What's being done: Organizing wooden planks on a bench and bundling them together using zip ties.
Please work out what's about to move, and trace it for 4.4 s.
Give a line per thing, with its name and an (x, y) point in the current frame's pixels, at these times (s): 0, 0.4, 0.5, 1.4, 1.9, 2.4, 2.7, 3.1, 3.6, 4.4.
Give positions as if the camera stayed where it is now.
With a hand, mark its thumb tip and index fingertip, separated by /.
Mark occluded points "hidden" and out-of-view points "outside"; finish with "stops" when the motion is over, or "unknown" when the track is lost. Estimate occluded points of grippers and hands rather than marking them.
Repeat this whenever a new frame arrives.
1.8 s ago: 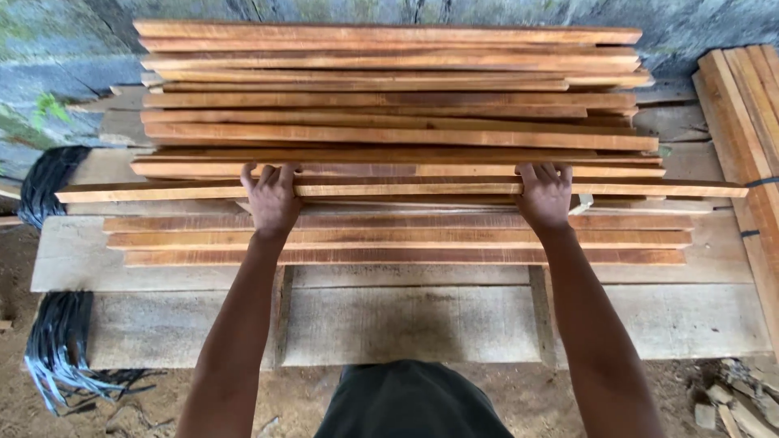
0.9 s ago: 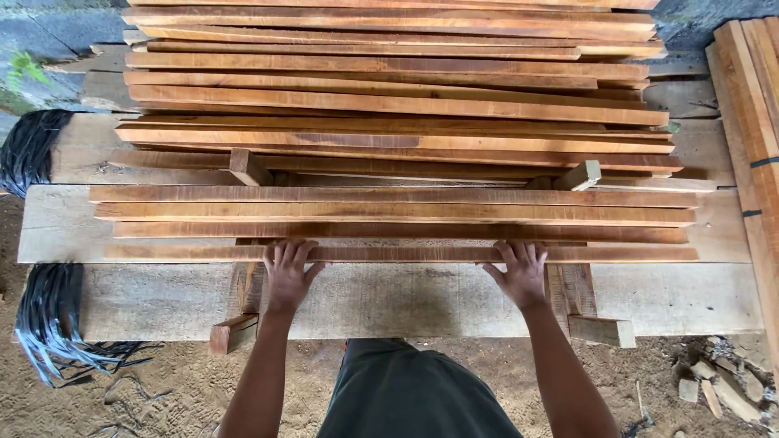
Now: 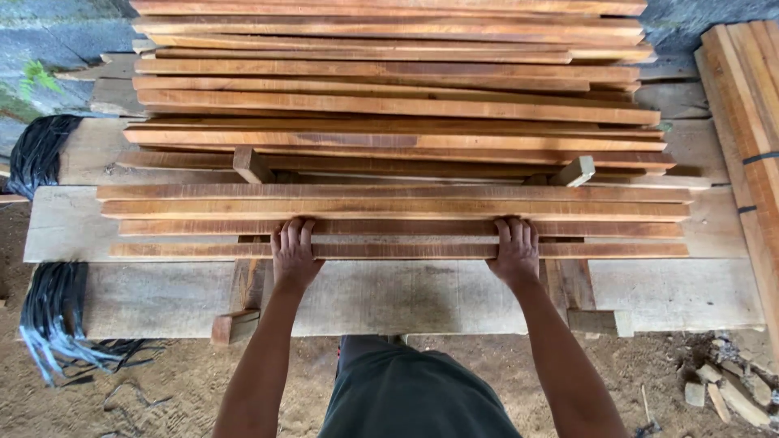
long reddish-brown wooden plank: (402, 251) (401, 258) (401, 265) (407, 262) (407, 262) (407, 262) (407, 262) (404, 260) (411, 251) (412, 221)
long dark brown wooden plank: (402, 227) (400, 242) (400, 249) (399, 266) (400, 234) (399, 220) (398, 224) (402, 223) (402, 223) hidden
left hand: (322, 258)/(312, 219) (318, 271)/(311, 237) (318, 277)/(311, 244) (325, 274)/(308, 251) (329, 243)/(314, 228) (329, 227)/(313, 220) (333, 233)/(324, 230) (332, 256)/(323, 253) (333, 260)/(318, 240) (331, 225)/(312, 207)
right hand: (486, 252)/(497, 217) (490, 262)/(498, 233) (492, 268)/(500, 241) (499, 279)/(514, 260) (484, 241)/(494, 224) (482, 227)/(493, 222) (478, 231)/(494, 223) (485, 255)/(493, 250) (489, 260)/(500, 240) (498, 229)/(520, 202)

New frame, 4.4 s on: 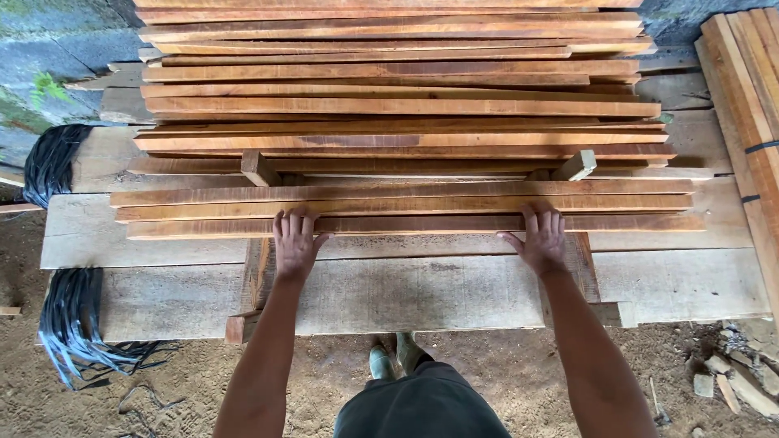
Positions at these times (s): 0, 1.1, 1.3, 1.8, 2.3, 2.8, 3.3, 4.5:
left hand: (333, 232)/(314, 215) (352, 229)/(339, 176) (357, 216)/(339, 173) (351, 233)/(339, 207) (338, 227)/(337, 213) (340, 234)/(332, 201) (345, 236)/(333, 184) (388, 234)/(379, 172)
right hand: (500, 232)/(521, 204) (480, 227)/(486, 169) (480, 229)/(491, 173) (477, 232)/(490, 209) (485, 226)/(489, 210) (482, 226)/(499, 193) (485, 229)/(494, 179) (447, 216)/(457, 170)

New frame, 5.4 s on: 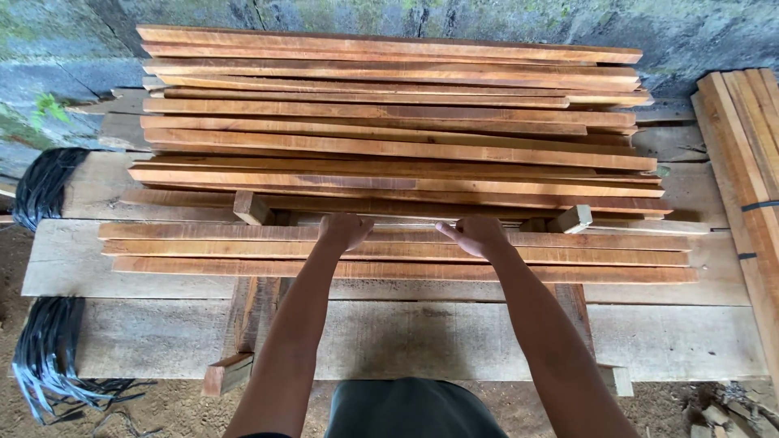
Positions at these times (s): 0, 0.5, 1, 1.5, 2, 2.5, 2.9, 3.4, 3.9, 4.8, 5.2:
long orange wooden plank: (389, 112) (389, 112) (389, 112) (389, 112) (389, 112) (389, 112) (389, 112) (382, 119) (386, 124) (387, 234) (383, 273)
left hand: (372, 224)/(355, 243) (369, 225)/(353, 244) (365, 218)/(360, 223) (363, 220)/(357, 226) (340, 162)/(339, 162) (327, 122)/(317, 104) (324, 123)/(315, 100) (328, 120)/(316, 109) (310, 126)/(301, 111) (303, 237)/(296, 229) (322, 284)/(306, 263)
right hand: (441, 230)/(463, 248) (440, 226)/(459, 245) (445, 221)/(455, 226) (446, 217)/(455, 223) (469, 161)/(473, 157) (471, 128)/(480, 112) (469, 118)/(480, 97) (469, 122)/(481, 110) (484, 130)/(498, 114) (508, 238)/(516, 227) (494, 285)/(503, 263)

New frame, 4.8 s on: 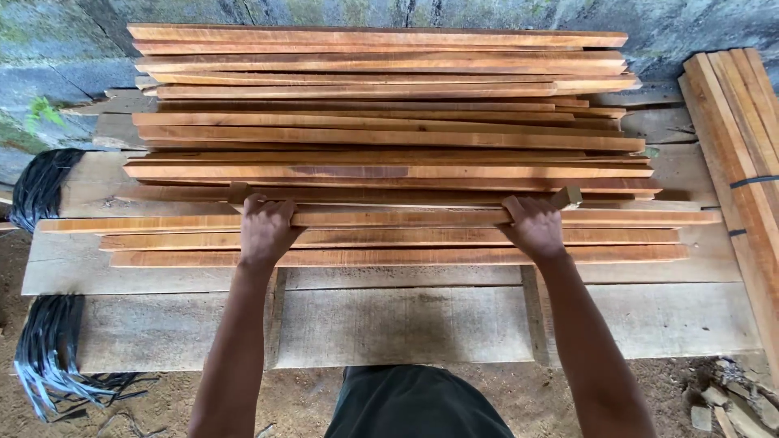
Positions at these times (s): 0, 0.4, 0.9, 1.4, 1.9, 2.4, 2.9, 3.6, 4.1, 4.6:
long orange wooden plank: (382, 219) (379, 258) (389, 255) (391, 255) (394, 255) (393, 260) (395, 297) (402, 295) (402, 293) (392, 282)
left hand: (299, 223)/(292, 215) (318, 268)/(302, 249) (319, 270)/(311, 248) (319, 264)/(308, 229) (315, 266)/(307, 227) (315, 272)/(312, 252) (313, 309)/(313, 292) (313, 267)/(306, 254) (325, 282)/(318, 278) (316, 292)/(300, 274)
right hand: (500, 219)/(507, 207) (488, 265)/(495, 244) (480, 265)/(489, 246) (481, 262)/(492, 222) (474, 265)/(480, 215) (473, 268)/(484, 246) (478, 306)/(487, 283) (479, 261)/(492, 253) (475, 280)/(484, 276) (478, 289)/(491, 270)

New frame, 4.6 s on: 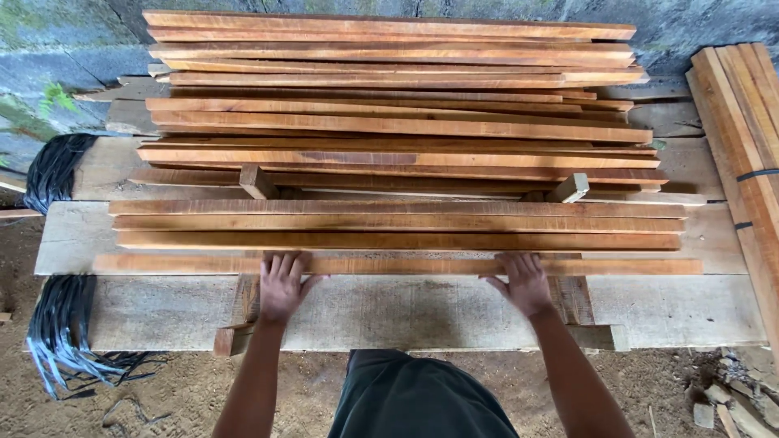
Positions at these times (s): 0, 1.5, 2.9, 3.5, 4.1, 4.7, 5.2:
long orange wooden plank: (399, 265) (406, 244) (409, 239) (412, 236) (409, 237) (410, 233) (390, 235)
left hand: (325, 273)/(309, 254) (328, 255)/(313, 235) (353, 256)/(365, 200) (310, 256)/(308, 198) (307, 256)/(311, 197) (389, 252)/(396, 199) (499, 250)/(505, 195)
right hand: (485, 275)/(497, 257) (488, 252)/(501, 234) (484, 255)/(473, 200) (515, 253)/(513, 198) (515, 257)/(513, 200) (515, 253)/(514, 197) (503, 249)/(506, 198)

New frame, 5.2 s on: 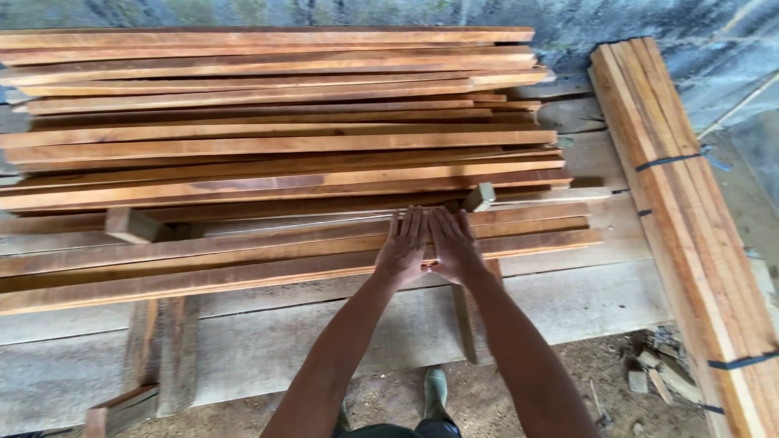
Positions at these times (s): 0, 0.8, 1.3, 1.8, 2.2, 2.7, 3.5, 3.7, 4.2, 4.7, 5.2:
long orange wooden plank: (310, 266) (309, 264) (308, 261) (320, 274) (328, 271) (321, 269) (313, 267) (314, 267) (317, 267) (330, 267) (327, 271)
left hand: (426, 270)/(426, 214) (424, 271)/(429, 214) (416, 268)/(426, 211) (457, 271)/(460, 217) (459, 267)/(460, 215) (458, 270)/(459, 217) (384, 280)/(377, 218) (383, 278)/(378, 218) (386, 277)/(378, 217) (391, 281)/(383, 222) (252, 300)/(243, 238)
right hand: (432, 268)/(428, 216) (531, 262)/(531, 203) (527, 261)/(529, 203) (530, 263)/(532, 207) (526, 262)/(530, 204) (495, 264)/(505, 210) (496, 263)/(503, 209) (495, 263)/(503, 208) (479, 267)/(487, 221) (400, 281)/(389, 219) (394, 285)/(386, 221)

